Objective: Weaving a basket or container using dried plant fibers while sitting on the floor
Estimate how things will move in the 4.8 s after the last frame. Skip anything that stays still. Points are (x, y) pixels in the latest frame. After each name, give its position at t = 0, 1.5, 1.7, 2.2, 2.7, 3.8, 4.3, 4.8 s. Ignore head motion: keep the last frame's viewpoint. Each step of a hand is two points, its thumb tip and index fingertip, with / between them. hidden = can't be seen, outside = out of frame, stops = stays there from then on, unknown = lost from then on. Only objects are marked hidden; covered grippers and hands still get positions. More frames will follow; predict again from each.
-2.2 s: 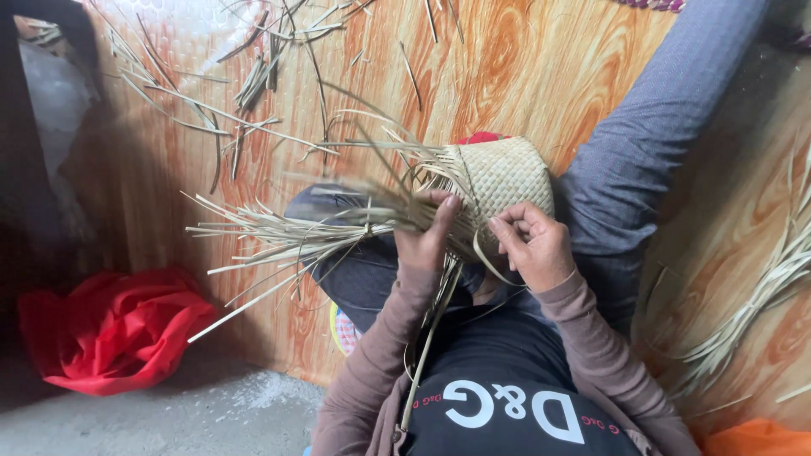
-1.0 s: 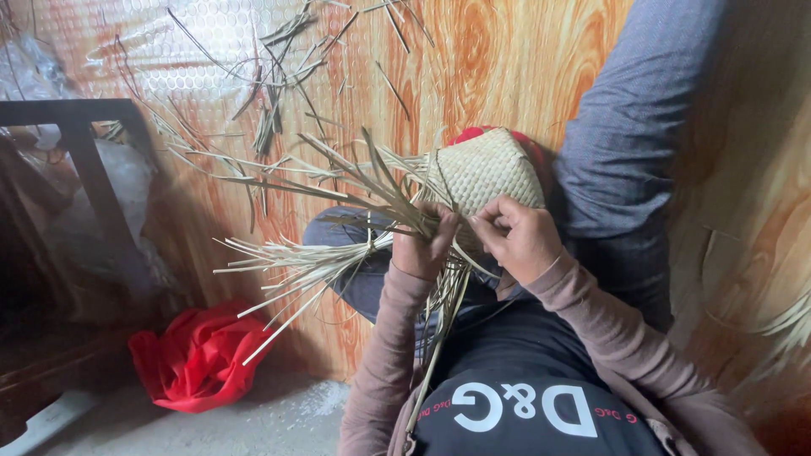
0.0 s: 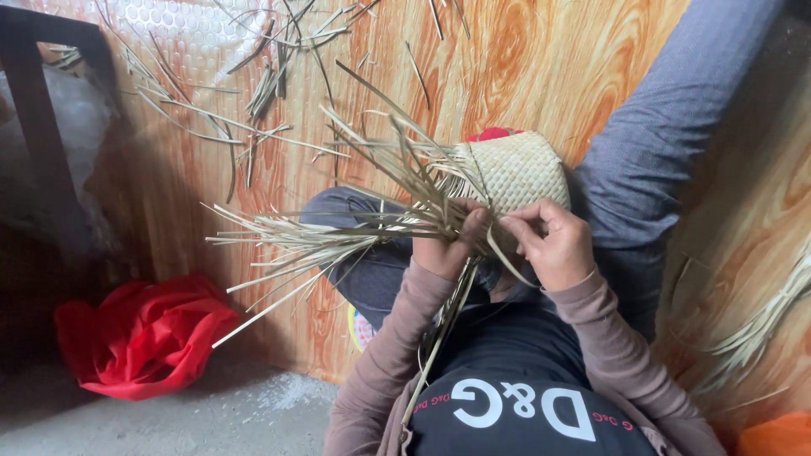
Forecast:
left hand: (491, 214)/(488, 211) (481, 213)/(478, 212) (480, 215)/(476, 210) (485, 214)/(480, 205) (488, 213)/(481, 202) (491, 213)/(487, 202) (492, 218)/(473, 204) (483, 209)/(480, 201)
right hand: (507, 215)/(510, 211) (502, 221)/(502, 225) (499, 214)/(496, 220) (500, 219)/(502, 219) (501, 213)/(508, 210) stops

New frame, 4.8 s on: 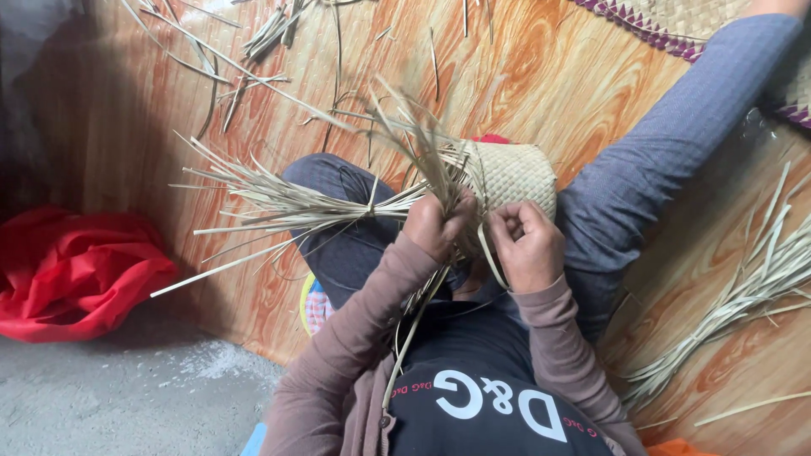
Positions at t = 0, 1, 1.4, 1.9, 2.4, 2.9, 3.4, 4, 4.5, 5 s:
partly woven straw basket: (509, 182) (504, 183) (502, 184) (505, 183) (497, 186) (488, 198) (485, 195) (493, 204) (486, 202) (488, 198)
right hand: (491, 214)/(498, 216) (490, 211)/(494, 212) (493, 206)/(497, 209) (490, 218)/(496, 218) (471, 205)/(468, 194) (457, 168)/(465, 163) (425, 89)/(428, 78) (455, 170)/(462, 166) (427, 129)/(430, 127) (448, 144)/(461, 135)

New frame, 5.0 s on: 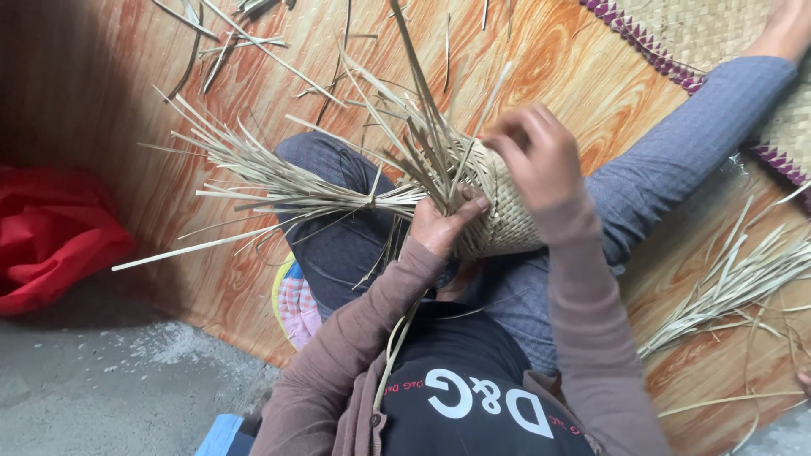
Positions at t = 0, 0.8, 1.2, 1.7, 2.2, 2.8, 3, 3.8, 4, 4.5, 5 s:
partly woven straw basket: (499, 200) (513, 192) (513, 190) (510, 190) (507, 192) (504, 199) (503, 200) (499, 208) stops
left hand: (486, 202)/(481, 196) (484, 200)/(479, 198) (482, 188)/(477, 184) (482, 183)/(477, 180) (473, 190)/(473, 188) (492, 264)/(465, 196) (487, 214)/(473, 191) (490, 245)/(454, 192) (505, 212)/(472, 196) (476, 170)/(468, 175) (497, 182)/(475, 179)
right hand: (472, 140)/(487, 133) (490, 224)/(496, 222) (498, 218)/(499, 217) (505, 198)/(512, 199) (478, 239)/(502, 192) (510, 220)/(506, 178) (468, 260)/(508, 183) (510, 157)/(512, 166) (491, 241)/(503, 176) (485, 184)/(509, 181) (503, 170)/(512, 173)

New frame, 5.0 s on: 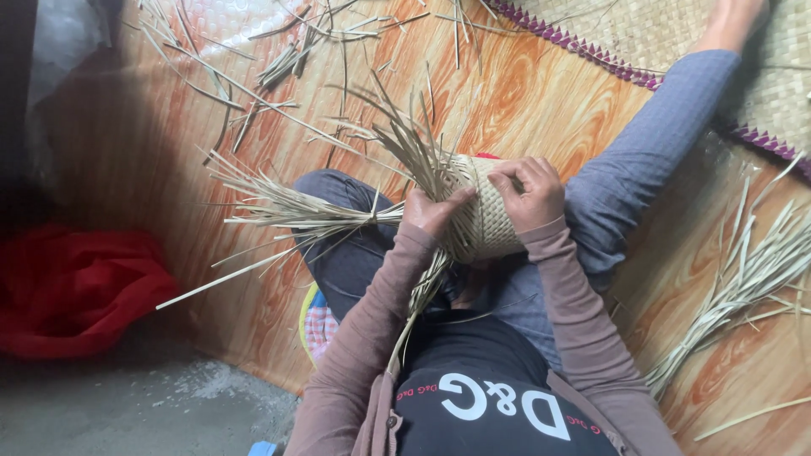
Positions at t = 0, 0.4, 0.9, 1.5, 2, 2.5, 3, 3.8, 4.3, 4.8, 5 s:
partly woven straw basket: (488, 209) (486, 208) (487, 205) (487, 222) (487, 210) (507, 207) (510, 203) (500, 208) (493, 207) (506, 211) (505, 207)
left hand: (484, 187)/(467, 190) (468, 187)/(460, 187) (460, 174)/(456, 177) (452, 232)/(424, 182) (529, 327)/(525, 304) (484, 240)/(474, 230) (522, 238)/(461, 181) (510, 237)/(450, 183) (476, 242)/(459, 223) (510, 241)/(478, 208) (507, 235)/(473, 203)
right hand: (485, 174)/(494, 176) (484, 172)/(491, 175) (468, 252)/(485, 183) (473, 159)/(469, 165) (468, 154)/(469, 152) (524, 146)/(517, 144) (489, 213)/(599, 167) (545, 173)/(559, 151) (464, 232)/(544, 177) (526, 193)/(566, 149) (530, 178)/(542, 153)

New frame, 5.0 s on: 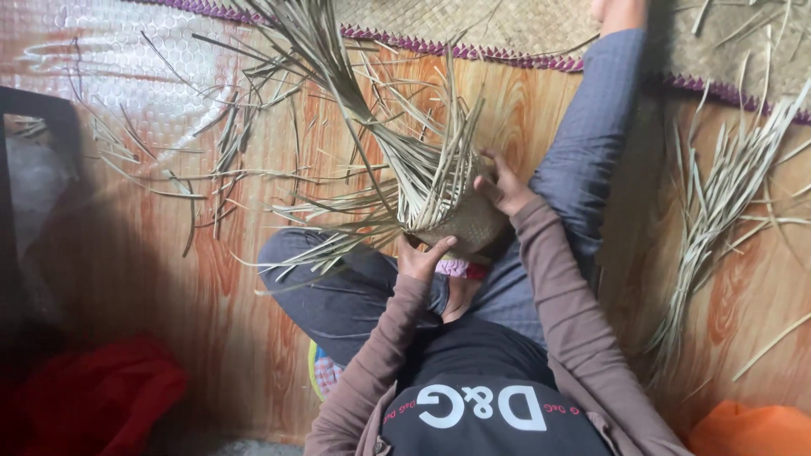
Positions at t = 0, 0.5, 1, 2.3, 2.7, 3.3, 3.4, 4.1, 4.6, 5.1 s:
partly woven straw basket: (456, 213) (466, 200) (461, 203) (438, 204) (442, 198) (426, 216) (427, 217) (448, 210) (430, 212) (518, 135)
left hand: (461, 238)/(425, 218) (414, 223)/(420, 217) (455, 229)/(422, 208) (401, 254)/(410, 196) (347, 179)/(414, 161) (361, 166)/(400, 167) (360, 166)/(400, 168) (369, 192)/(380, 209) (382, 185)/(360, 178) (418, 131)/(392, 87)
right hand: (471, 180)/(478, 154) (438, 237)/(455, 186) (466, 166)/(512, 131) (462, 153)/(473, 135) (461, 170)/(475, 135) (510, 169)/(519, 151) (504, 165)/(508, 153) (489, 171)/(495, 161) (470, 161)/(450, 150) (603, 121)/(567, 103)

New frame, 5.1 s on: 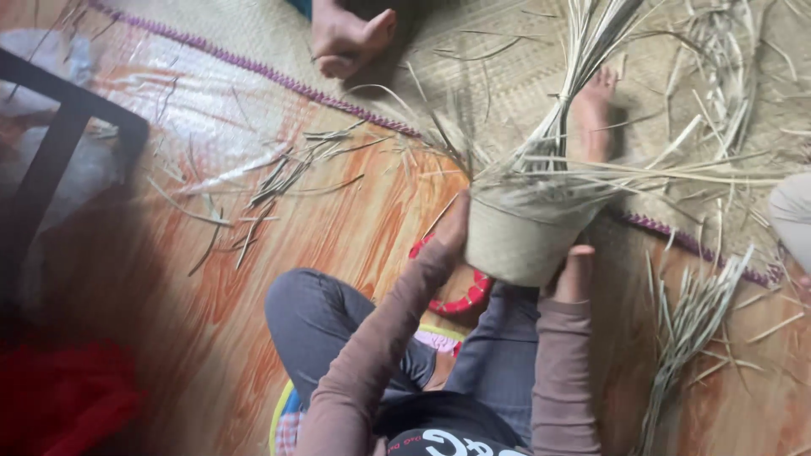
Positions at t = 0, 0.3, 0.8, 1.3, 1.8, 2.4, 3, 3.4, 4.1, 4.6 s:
partly woven straw basket: (523, 233) (541, 217) (544, 188) (514, 180) (477, 162) (494, 155) (475, 155) (467, 161) (442, 189) (446, 209)
left hand: (441, 212)/(429, 174) (485, 206)/(500, 171) (520, 154)/(520, 148) (474, 141)/(487, 147) (437, 153)/(437, 146) (484, 155)/(470, 121) (468, 136)/(463, 121) (440, 139)/(423, 129) (415, 214)/(420, 213) (417, 194)/(392, 204)
right hand: (592, 236)/(564, 218) (633, 193)/(592, 167) (585, 191)/(565, 187) (578, 187)/(556, 199) (547, 177)/(523, 179) (493, 169)/(511, 166) (520, 175)/(527, 186) (526, 153)/(517, 169) (422, 199)/(465, 162) (468, 177)/(474, 182)

